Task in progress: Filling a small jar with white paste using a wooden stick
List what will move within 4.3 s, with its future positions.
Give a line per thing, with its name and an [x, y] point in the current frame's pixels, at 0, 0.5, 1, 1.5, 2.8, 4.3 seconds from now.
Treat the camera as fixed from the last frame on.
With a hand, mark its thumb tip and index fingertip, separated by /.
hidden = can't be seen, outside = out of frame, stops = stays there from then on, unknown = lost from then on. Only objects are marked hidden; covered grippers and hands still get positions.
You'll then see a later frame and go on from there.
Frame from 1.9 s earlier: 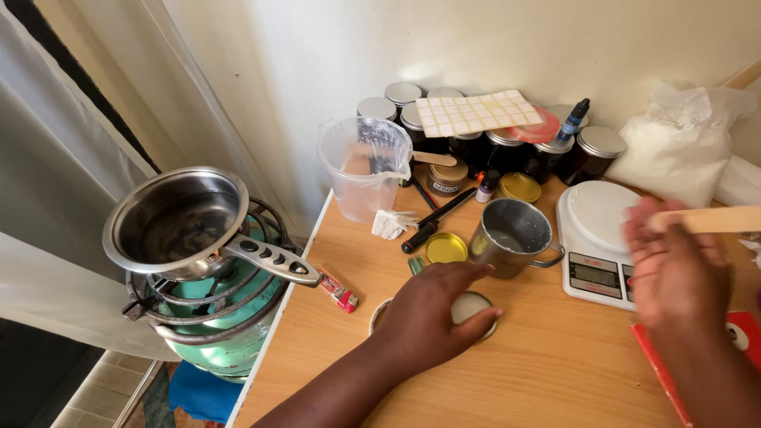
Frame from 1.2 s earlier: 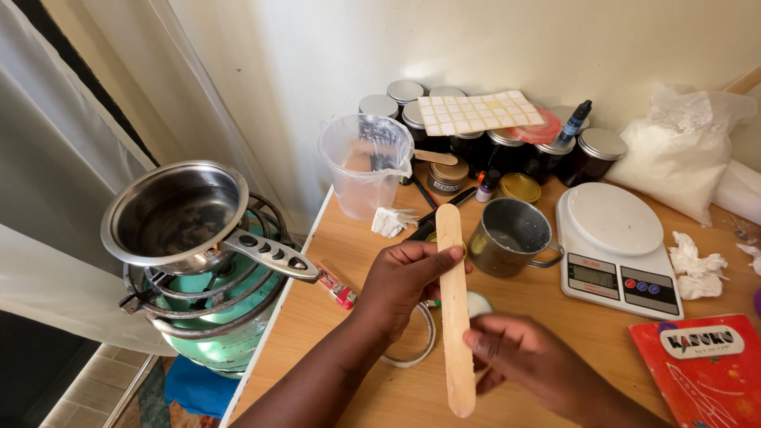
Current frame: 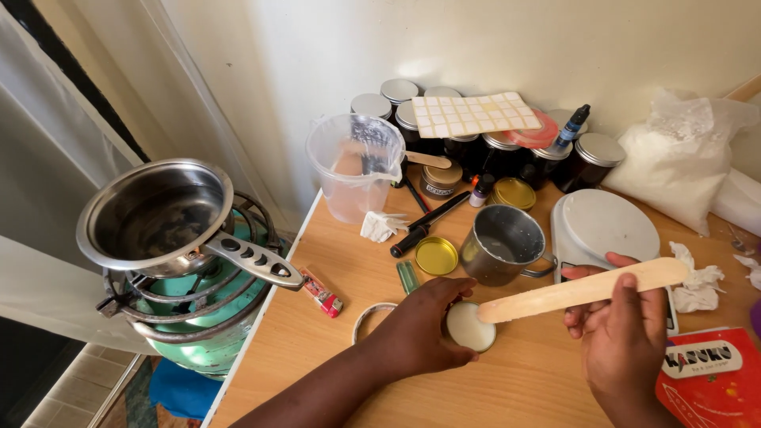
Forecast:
wide wooden stick: [583, 291] [584, 295] [571, 296] [546, 302] [560, 297] [592, 298]
left hand: [475, 361]/[473, 283] [469, 361]/[454, 327] [470, 362]/[461, 323] stops
right hand: [629, 276]/[609, 261] [617, 277]/[635, 262] [606, 275]/[617, 265] [578, 282]/[585, 274] [596, 277]/[602, 269] [624, 282]/[641, 267]

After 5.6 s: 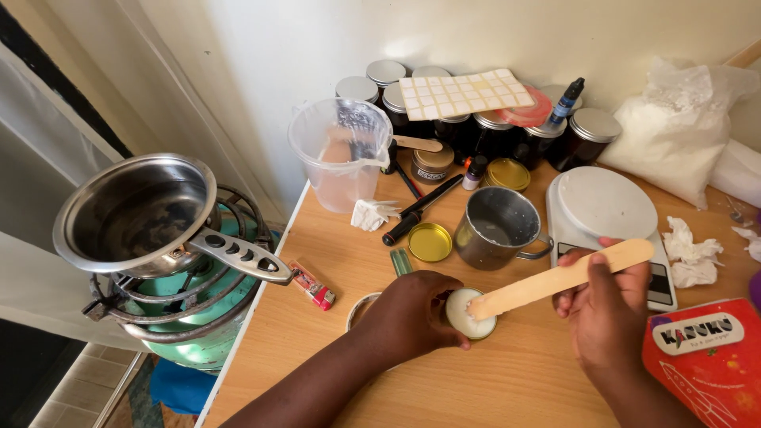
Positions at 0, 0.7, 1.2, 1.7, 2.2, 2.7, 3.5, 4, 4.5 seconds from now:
wide wooden stick: [560, 279] [592, 281] [584, 280] [584, 281] [579, 278] [577, 276] [602, 273] [571, 272] [553, 275]
left hand: [469, 348]/[465, 304] [472, 345]/[465, 300] [472, 344]/[471, 289] [475, 343]/[466, 282] [476, 341]/[459, 280] [483, 348]/[463, 277] [477, 346]/[464, 283] stops
right hand: [597, 257]/[604, 246] [624, 266]/[643, 252] [606, 269]/[621, 252] [603, 273]/[621, 253] [599, 266]/[617, 249] [605, 264]/[614, 245] [620, 260]/[634, 245] [596, 254]/[604, 242] [581, 256]/[584, 247]

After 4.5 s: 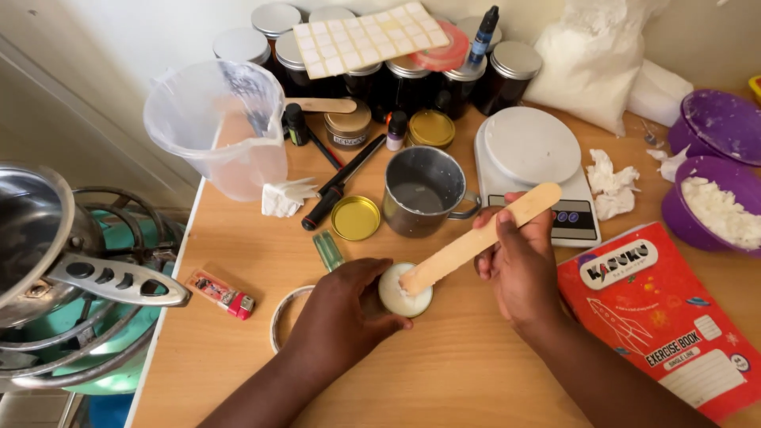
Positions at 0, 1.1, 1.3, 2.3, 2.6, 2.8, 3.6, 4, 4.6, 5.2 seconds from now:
wide wooden stick: [480, 239] [501, 230] [493, 231] [527, 244] [515, 236] [503, 234] [486, 241] [524, 236] [496, 241] [471, 251]
right hand: [505, 216]/[508, 204] [524, 207]/[530, 195] [517, 208]/[520, 196] [546, 229]/[561, 210] [535, 216]/[545, 198] [528, 210]/[531, 197] [511, 216]/[511, 203] [541, 218]/[553, 202] [517, 212]/[519, 202] [494, 219]/[494, 212]

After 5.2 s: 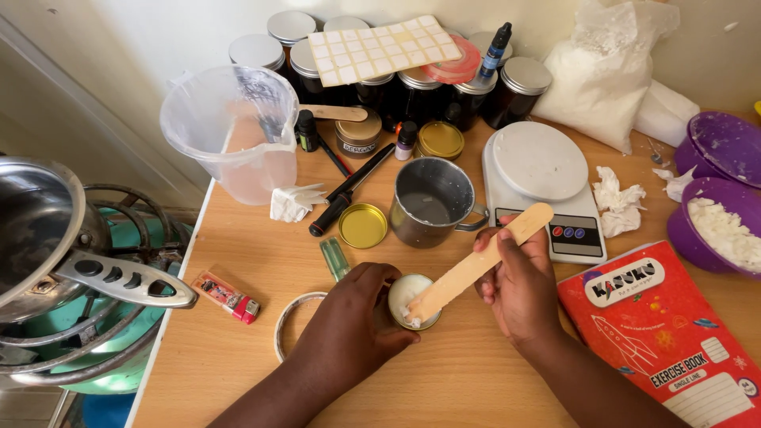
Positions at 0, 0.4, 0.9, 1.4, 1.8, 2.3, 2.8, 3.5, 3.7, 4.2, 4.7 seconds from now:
wide wooden stick: [479, 263] [520, 248] [535, 250] [505, 252] [485, 257] [541, 254] [521, 243] [493, 242] [488, 243] [534, 246] [514, 242]
left hand: [416, 343]/[402, 286] [414, 342]/[406, 272] [407, 334]/[410, 277] [410, 332]/[409, 278] [412, 337]/[408, 281] [409, 331]/[406, 265] stops
right hand: [503, 232]/[503, 225] [548, 225]/[549, 214] [555, 230]/[564, 219] [529, 225]/[530, 216] [510, 231]/[510, 225] [560, 240]/[575, 228] [545, 224]/[549, 218] [519, 220]/[519, 212] [513, 219]/[513, 212] [556, 232]/[565, 217] [537, 220]/[542, 214]

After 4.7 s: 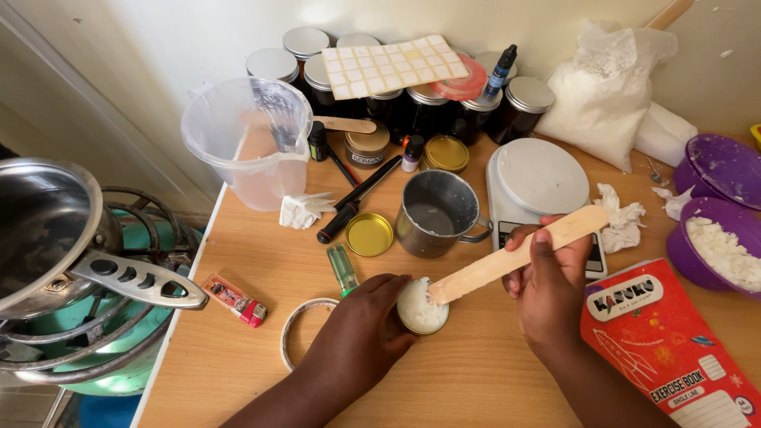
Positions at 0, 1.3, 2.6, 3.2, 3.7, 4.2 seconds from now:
wide wooden stick: [518, 254] [539, 283] [522, 259] [490, 256] [535, 269] [526, 250]
left hand: [413, 339]/[413, 277] [418, 345]/[410, 239] [412, 342]/[404, 242] [413, 341]/[405, 243] stops
right hand: [541, 233]/[546, 228] [551, 278]/[569, 266] [547, 242]/[553, 234] [516, 235]/[514, 230] [543, 270]/[555, 251] [544, 228]/[543, 220]

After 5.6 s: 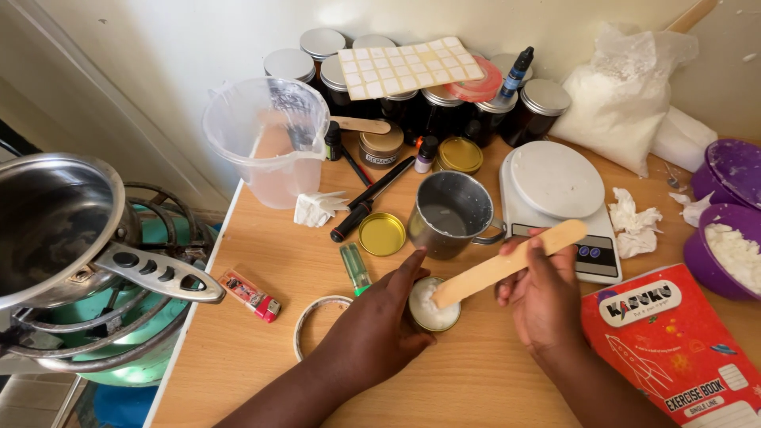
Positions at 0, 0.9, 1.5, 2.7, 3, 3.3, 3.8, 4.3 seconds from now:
wide wooden stick: [510, 264] [522, 259] [512, 261] [519, 263] [494, 271] [532, 260] [563, 266] [559, 262]
right hand: [534, 241]/[533, 239] [546, 239]/[545, 234] [538, 240]/[535, 235] [539, 241]/[538, 238] [516, 247]/[514, 248] [555, 243]/[552, 233] [579, 259]/[586, 246] [574, 242]/[581, 235]

